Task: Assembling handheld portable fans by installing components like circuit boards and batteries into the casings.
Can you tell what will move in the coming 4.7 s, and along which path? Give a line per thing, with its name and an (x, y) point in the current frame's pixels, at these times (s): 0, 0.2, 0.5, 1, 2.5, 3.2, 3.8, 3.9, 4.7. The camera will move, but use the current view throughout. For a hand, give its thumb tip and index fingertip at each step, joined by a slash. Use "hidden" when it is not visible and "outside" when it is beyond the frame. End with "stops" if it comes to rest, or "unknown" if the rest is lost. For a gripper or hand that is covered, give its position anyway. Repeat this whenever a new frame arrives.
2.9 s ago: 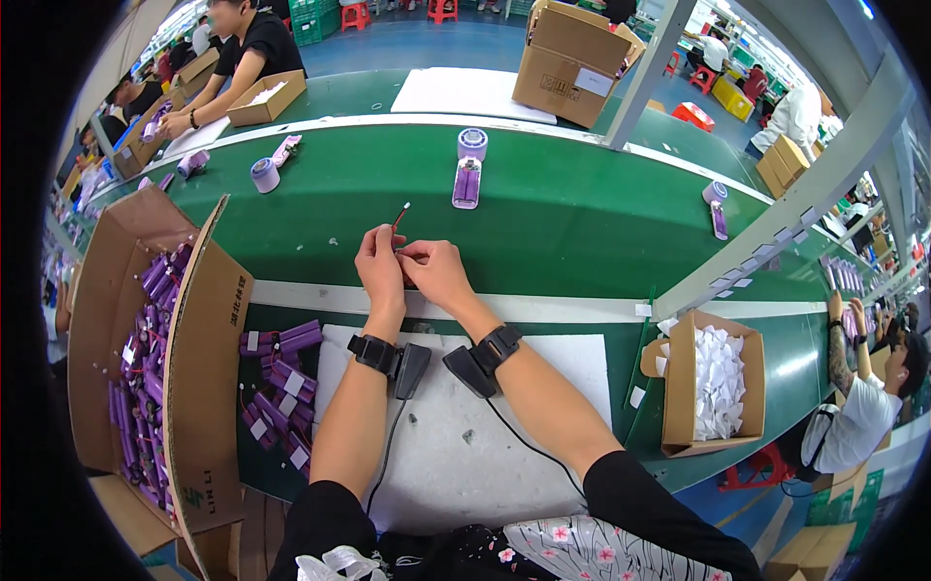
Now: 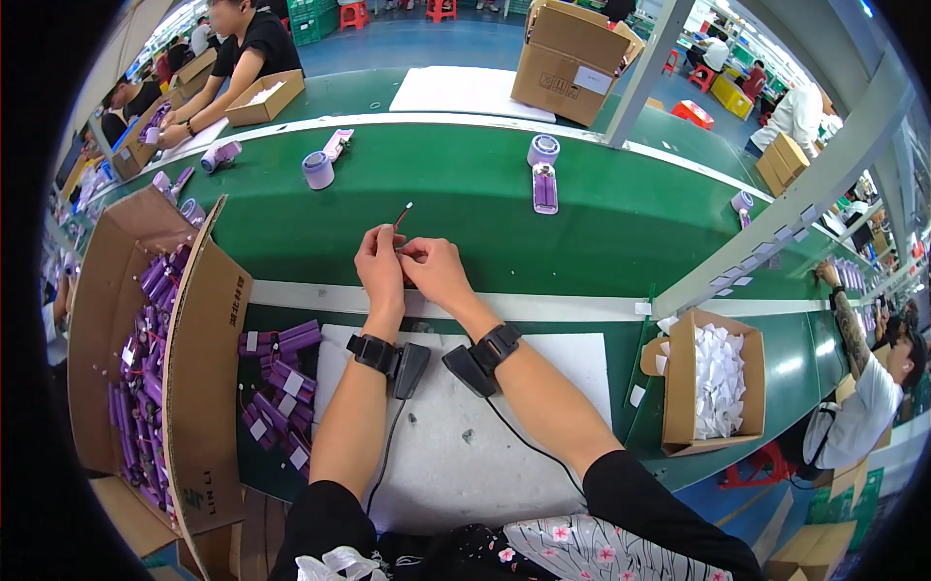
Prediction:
purple battery pack with red wire: (394, 247) (394, 247) (393, 248) (391, 247) (363, 235) (444, 207) (543, 371) (541, 373) (531, 424)
lilac handheld fan casing: (324, 160) (324, 160) (324, 160) (324, 160) (395, 179) (488, 404) (508, 404) (507, 401) (513, 369)
small green circuit board: hidden hidden hidden hidden hidden (516, 416) (487, 409) (486, 409) (492, 416)
left hand: (384, 225)/(394, 228) (385, 225)/(394, 228) (383, 225)/(393, 229) (378, 226)/(391, 230) (361, 222)/(355, 220) (447, 185)/(452, 163) (503, 406)/(496, 367) (499, 410)/(490, 373) (491, 424)/(496, 405)
right hand: (400, 255)/(400, 256) (400, 255)/(400, 255) (399, 256)/(399, 255) (399, 255)/(398, 257) (406, 179)/(423, 151) (538, 350)/(509, 357) (524, 387)/(530, 361) (521, 387)/(526, 364) (519, 412)/(519, 402)

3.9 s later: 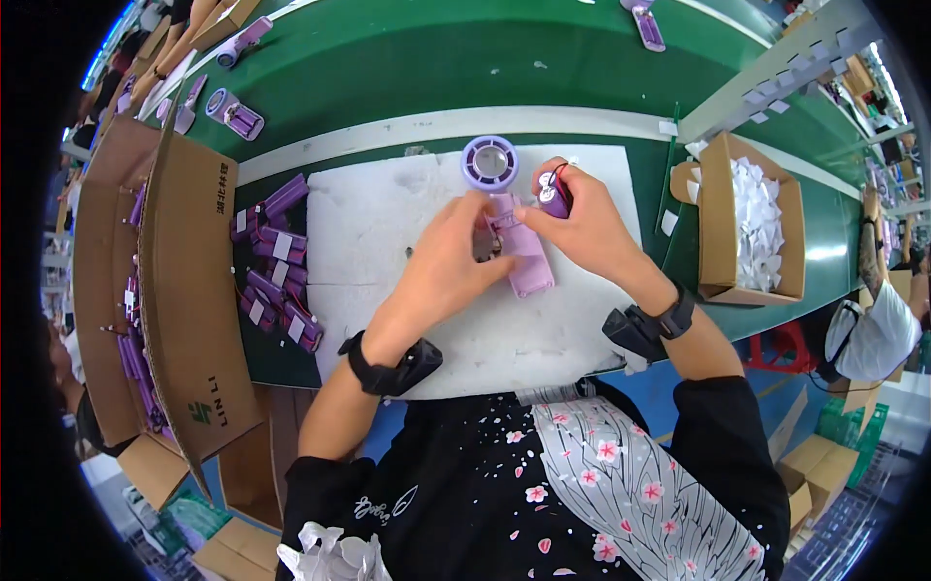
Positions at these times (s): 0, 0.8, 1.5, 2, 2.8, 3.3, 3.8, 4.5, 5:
purple battery pack with red wire: (554, 198) (545, 258) (542, 262) (575, 217) (566, 235) stops
lilac handheld fan casing: (505, 212) (515, 183) (519, 195) stops
small green circuit board: (493, 244) (502, 253) (496, 234) (485, 224) (488, 228) (481, 236) (484, 231) (490, 225) (503, 214)
left hand: (508, 245)/(495, 200) (500, 262)/(503, 236) (487, 263)/(504, 251) (492, 243)/(498, 214) (505, 236)/(505, 230) (502, 235)/(507, 236) (494, 246)/(503, 234) (487, 249)/(492, 213) (488, 238)/(502, 201)
right hand: (531, 215)/(535, 188) (532, 245)/(530, 231) (533, 254)/(528, 237) (545, 220)/(554, 206) (531, 246)/(529, 233) (527, 245)/(528, 226) (523, 237)/(522, 223) (527, 241)/(525, 227) (525, 245)/(523, 231)

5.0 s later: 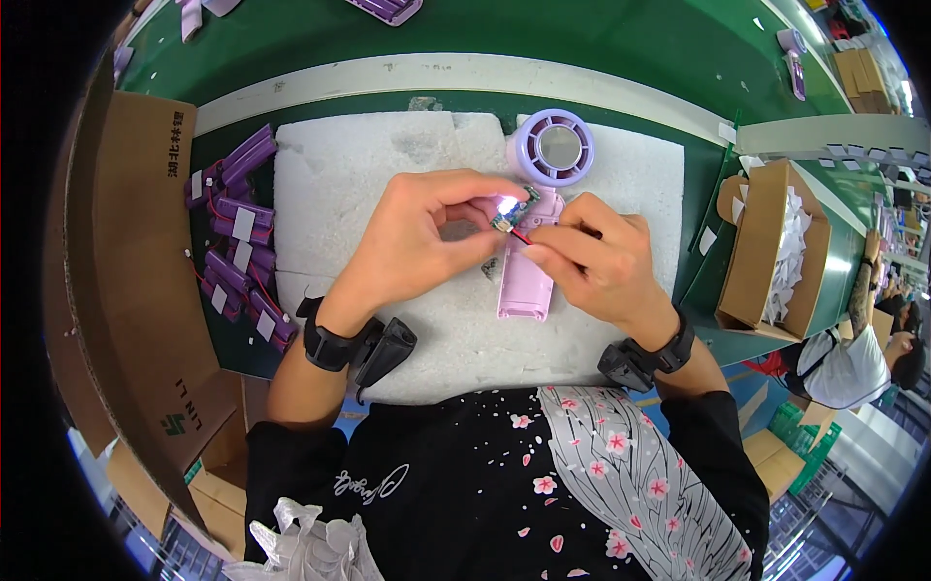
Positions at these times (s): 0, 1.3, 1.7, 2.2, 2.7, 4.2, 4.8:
purple battery pack with red wire: (588, 240) (584, 245) (583, 244) (606, 244) (602, 249) (587, 296) (533, 268)
lilac handheld fan casing: (541, 203) (545, 206) (544, 206) (549, 206) (547, 205) (519, 185) (520, 182)
small green circuit board: (514, 211) (547, 220) (547, 217) (555, 222) (551, 232) (532, 206) (539, 207)
left hand: (494, 240)/(515, 197) (505, 233)/(524, 208) (503, 234)/(523, 208) (524, 249)/(538, 200) (514, 244)/(538, 204) (506, 230)/(532, 189) (501, 224)/(530, 191)
right hand: (535, 250)/(537, 237) (538, 237)/(552, 199) (538, 235)/(552, 198) (560, 230)/(569, 204) (563, 239)/(562, 217) (604, 354)/(556, 241) (544, 310)/(536, 238)

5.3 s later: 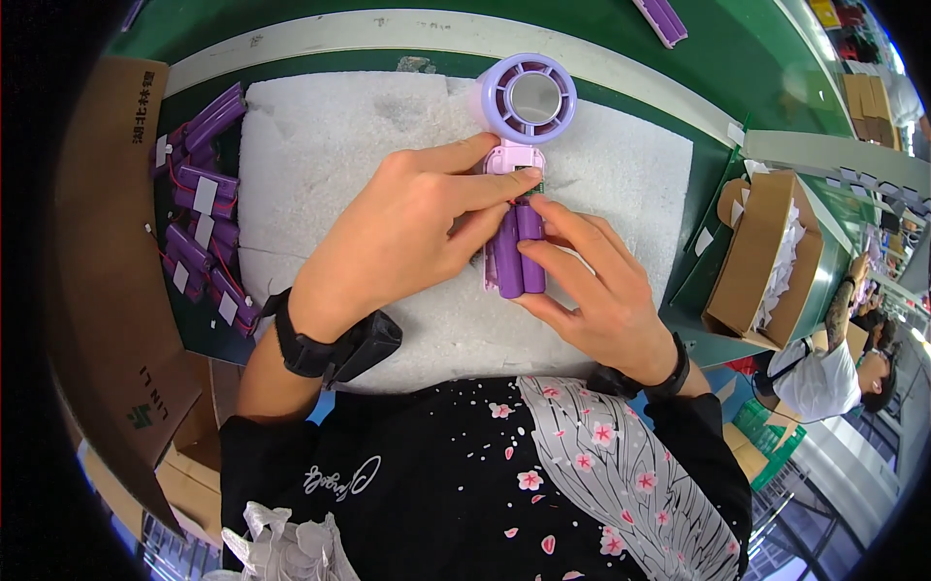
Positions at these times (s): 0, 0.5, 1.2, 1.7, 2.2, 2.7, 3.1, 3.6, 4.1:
purple battery pack with red wire: (519, 250) (519, 245) (528, 261) (527, 251) outside (623, 1) stops
lilac handheld fan casing: (516, 166) (521, 166) (538, 187) (534, 186) outside outside stops
small green circuit board: (527, 183) (523, 190) (518, 209) (537, 190) outside outside stops
lilac handheld fan casing: hidden hidden outside outside outside outside outside outside (712, 249)
lilac handheld fan casing: hidden hidden hidden hidden hidden hidden hidden outside (740, 245)
left hand: (491, 204)/(530, 174) (491, 215)/(527, 171) (517, 251)/(544, 184) (518, 235)/(545, 173) (494, 173)/(504, 132) (500, 178)/(512, 157) (515, 162)/(522, 148) (502, 112)/(508, 95) (210, 121)/(196, 100)
right hand: (528, 288)/(533, 247) (519, 286)/(550, 270) (515, 239)/(536, 211) (528, 273)/(535, 213) outside outside outside outside (699, 232)/(725, 220)

